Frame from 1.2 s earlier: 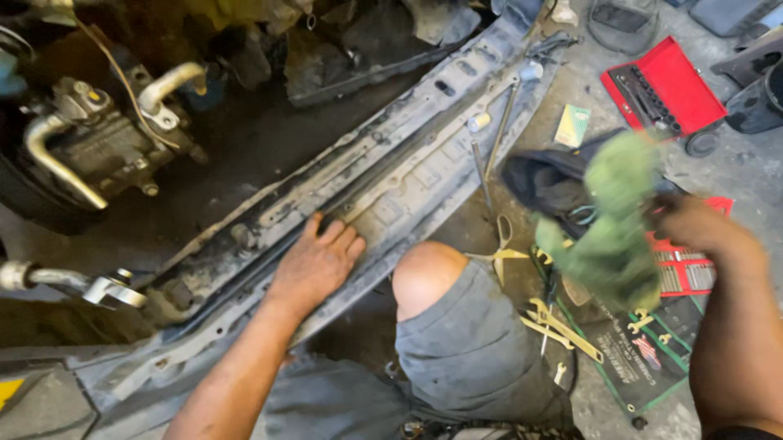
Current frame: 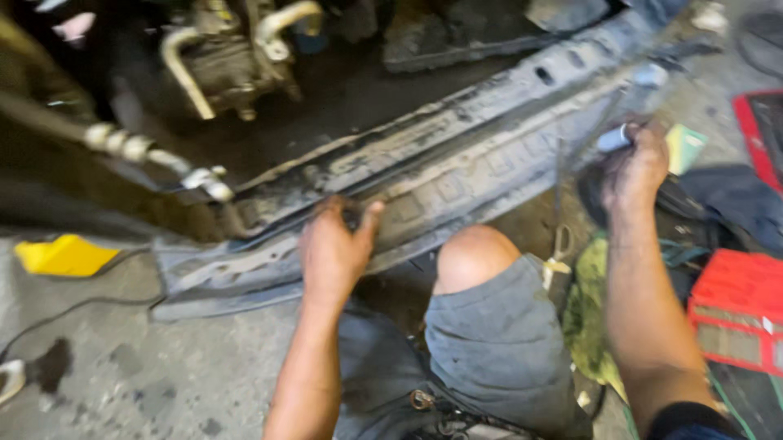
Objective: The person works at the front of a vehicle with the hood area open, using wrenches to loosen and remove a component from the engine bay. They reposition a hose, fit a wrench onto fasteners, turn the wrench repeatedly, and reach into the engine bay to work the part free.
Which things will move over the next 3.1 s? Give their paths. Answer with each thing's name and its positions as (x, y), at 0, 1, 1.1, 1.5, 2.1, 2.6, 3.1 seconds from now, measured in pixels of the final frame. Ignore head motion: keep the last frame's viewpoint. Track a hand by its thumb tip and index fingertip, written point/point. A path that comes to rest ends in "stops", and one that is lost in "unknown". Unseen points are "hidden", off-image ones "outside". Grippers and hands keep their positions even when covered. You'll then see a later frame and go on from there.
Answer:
silver socket: (614, 138) (672, 180) (643, 213) (642, 261) hidden hidden hidden
silver socket: (650, 76) (673, 157) (623, 191) (626, 245) hidden hidden hidden
L-shaped metal wrench: (559, 181) (559, 181) (559, 181) (559, 181) (559, 181) (560, 179) (697, 221)
small dark socket: (352, 218) (450, 194) (529, 185) (589, 226) hidden hidden hidden
left hand: (371, 206)/(349, 215) (468, 213)/(460, 192) (542, 206)/(537, 187) (601, 244)/(604, 238) (558, 239)/(549, 228) (445, 239)/(445, 224) (414, 214)/(411, 208)
right hand: (625, 124)/(620, 123) (709, 139)/(675, 134) (678, 173)/(635, 170) (656, 232)/(623, 224) (541, 242)/(541, 231) (537, 200)/(563, 169) (734, 283)/(714, 296)

